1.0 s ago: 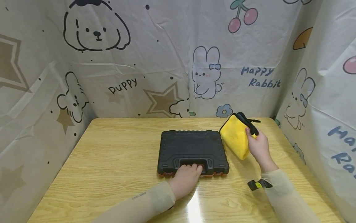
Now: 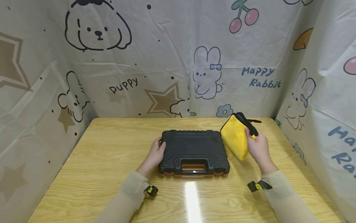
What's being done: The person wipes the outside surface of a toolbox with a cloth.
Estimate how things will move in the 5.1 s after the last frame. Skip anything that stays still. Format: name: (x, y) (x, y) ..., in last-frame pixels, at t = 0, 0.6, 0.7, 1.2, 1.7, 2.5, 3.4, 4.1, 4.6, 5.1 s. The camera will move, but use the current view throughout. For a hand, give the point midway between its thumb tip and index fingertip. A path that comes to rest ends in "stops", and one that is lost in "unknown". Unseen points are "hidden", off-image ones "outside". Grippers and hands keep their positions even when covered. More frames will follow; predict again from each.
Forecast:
yellow cloth with black trim: (238, 134) (235, 132) (234, 131) (230, 128) (214, 122) (185, 126) (180, 131) (179, 133) (179, 138) (182, 145)
right hand: (240, 127) (237, 126) (236, 126) (229, 123) (211, 122) (185, 126) (165, 135) (166, 140) (165, 147) (167, 155)

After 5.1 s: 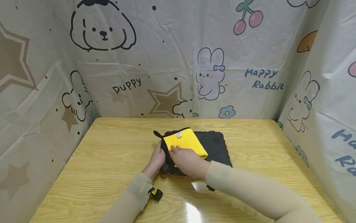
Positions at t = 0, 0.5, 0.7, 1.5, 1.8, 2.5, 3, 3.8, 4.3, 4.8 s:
yellow cloth with black trim: (185, 146) (185, 154) (186, 157) (187, 154) (186, 147) (190, 136) (192, 134) (193, 136) (194, 142) (194, 152)
right hand: (170, 155) (172, 165) (173, 169) (174, 163) (174, 156) (177, 143) (178, 140) (178, 141) (180, 150) (181, 160)

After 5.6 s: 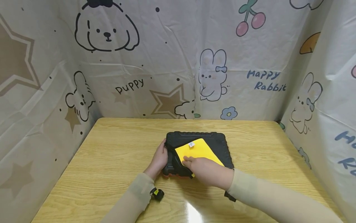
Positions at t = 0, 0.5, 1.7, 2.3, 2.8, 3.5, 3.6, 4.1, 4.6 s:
yellow cloth with black trim: (198, 156) (200, 147) (204, 132) (207, 134) (209, 142) (211, 153) (211, 155) (212, 155) (214, 142)
right hand: (185, 164) (187, 155) (193, 135) (193, 139) (195, 149) (198, 164) (199, 165) (201, 164) (201, 148)

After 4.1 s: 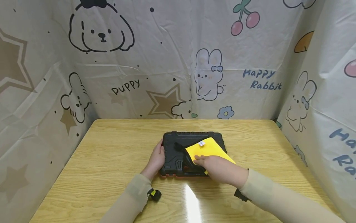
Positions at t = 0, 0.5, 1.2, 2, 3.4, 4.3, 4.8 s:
yellow cloth with black trim: (209, 154) (211, 142) (213, 134) (214, 135) (225, 159) (224, 160) (222, 151)
right hand: (198, 164) (197, 148) (200, 139) (201, 137) (213, 169) (213, 169) (212, 157)

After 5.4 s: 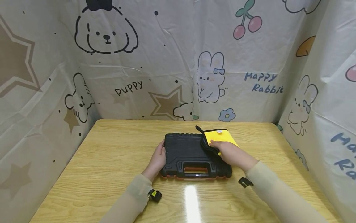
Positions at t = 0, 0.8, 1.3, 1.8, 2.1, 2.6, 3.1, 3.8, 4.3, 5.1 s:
yellow cloth with black trim: (220, 141) (219, 135) (219, 136) (220, 138) (222, 142) (225, 152) (228, 159) (230, 164) (228, 163) (243, 158)
right hand: (211, 147) (211, 140) (211, 139) (212, 142) (213, 145) (217, 156) (220, 165) (221, 170) (223, 169) (238, 148)

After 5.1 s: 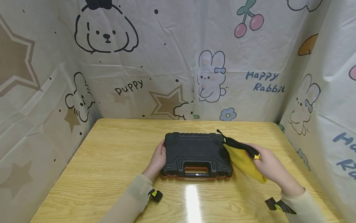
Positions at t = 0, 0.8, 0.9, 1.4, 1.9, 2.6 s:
yellow cloth with black trim: (244, 158) (258, 140) (257, 138) (244, 146) (248, 154) (250, 159)
right hand: (238, 148) (257, 132) (255, 132) (241, 147) (234, 158) (233, 162)

